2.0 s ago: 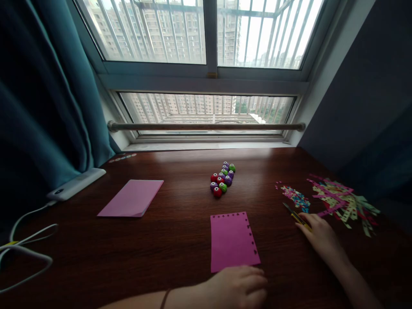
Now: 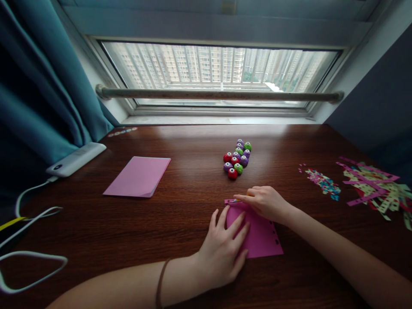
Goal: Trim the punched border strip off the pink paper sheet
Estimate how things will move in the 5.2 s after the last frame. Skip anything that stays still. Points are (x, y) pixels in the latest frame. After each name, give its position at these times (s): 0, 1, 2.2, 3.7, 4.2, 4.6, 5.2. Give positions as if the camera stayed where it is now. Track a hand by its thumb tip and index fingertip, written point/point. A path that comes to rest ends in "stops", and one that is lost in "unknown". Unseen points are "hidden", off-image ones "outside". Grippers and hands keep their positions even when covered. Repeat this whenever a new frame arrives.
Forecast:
magenta paper sheet: (254, 230) (254, 230) (254, 230) (254, 230) (254, 230) (254, 228) (263, 229)
yellow craft knife: (245, 201) (244, 201) (250, 201) (277, 200) (279, 200) (279, 199) (266, 200)
punched pink border strip: (276, 236) (276, 236) (276, 236) (276, 236) (276, 236) (261, 200) (236, 203)
left hand: (242, 251)/(252, 224) (245, 250)/(253, 226) (247, 251)/(252, 227) (245, 251)/(253, 228) (245, 252)/(252, 227) (250, 259)/(253, 226) (256, 299)/(258, 242)
right hand: (248, 202)/(235, 196) (248, 201)/(236, 197) (254, 203)/(242, 199) (283, 200)/(270, 197) (285, 201)/(272, 196) (285, 201)/(272, 196) (271, 204)/(259, 196)

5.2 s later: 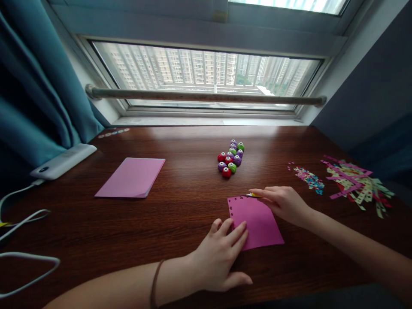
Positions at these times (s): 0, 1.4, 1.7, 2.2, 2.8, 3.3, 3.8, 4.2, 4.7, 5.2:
magenta paper sheet: (255, 222) (255, 222) (255, 222) (255, 222) (255, 222) (252, 229) (248, 243) (245, 243) (245, 238) (242, 230)
yellow craft knife: (257, 196) (249, 198) (252, 197) (265, 196) (282, 196) (308, 191) (332, 219) (343, 230) stops
punched pink border strip: (230, 200) (230, 200) (230, 200) (230, 200) (230, 200) (232, 200) (249, 204) (252, 209) (253, 209) (257, 206)
left hand: (249, 286)/(251, 235) (246, 252)/(241, 216) (246, 253)/(241, 216) (245, 254)/(241, 217) (244, 252)/(240, 216) (241, 248)/(239, 217) (234, 241)/(248, 226) (244, 254)/(247, 226) (239, 249)/(249, 225) (233, 228)/(234, 201)
right hand: (262, 200)/(251, 192) (253, 199)/(243, 196) (257, 199)/(246, 197) (269, 198)/(258, 196) (289, 197)/(276, 194) (309, 198)/(301, 184) (335, 227)/(326, 208) (256, 207)/(261, 187) (252, 209)/(250, 197) (257, 205)/(258, 204)

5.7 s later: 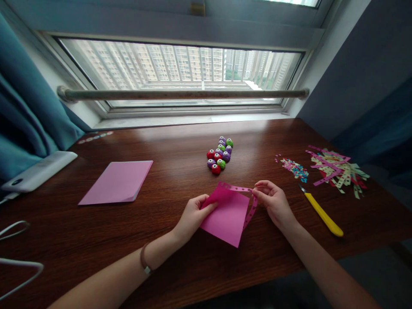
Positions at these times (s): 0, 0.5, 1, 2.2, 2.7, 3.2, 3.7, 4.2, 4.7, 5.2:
magenta paper sheet: (227, 215) (231, 247) (229, 252) (229, 241) (228, 240) (230, 228) (229, 208) (230, 215) (225, 216) (226, 214)
punched pink border strip: (253, 192) (250, 217) (253, 224) (314, 161) (323, 164) (332, 167) stops
left hand: (218, 204)/(219, 203) (229, 228)/(228, 226) (228, 223)/(226, 231) (227, 216)/(227, 218) (227, 216)/(227, 218) (223, 210)/(226, 207) (218, 205)/(219, 194) (211, 195)/(211, 202) (208, 194)/(208, 201) (209, 194)/(207, 200)
right hand: (253, 192)/(256, 187) (246, 199)/(239, 202) (238, 208)/(243, 216) (320, 145)/(318, 144) unknown

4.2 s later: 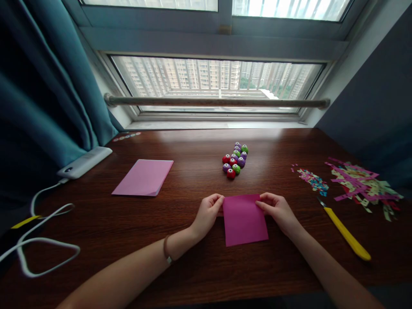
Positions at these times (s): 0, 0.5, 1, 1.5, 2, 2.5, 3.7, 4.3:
left hand: (228, 198)/(227, 204) (224, 196)/(224, 203) (225, 196)/(223, 202) (223, 197)/(223, 200) (226, 198)/(227, 198) (227, 198)/(228, 198) (220, 194)/(218, 196) (230, 219)/(232, 222)

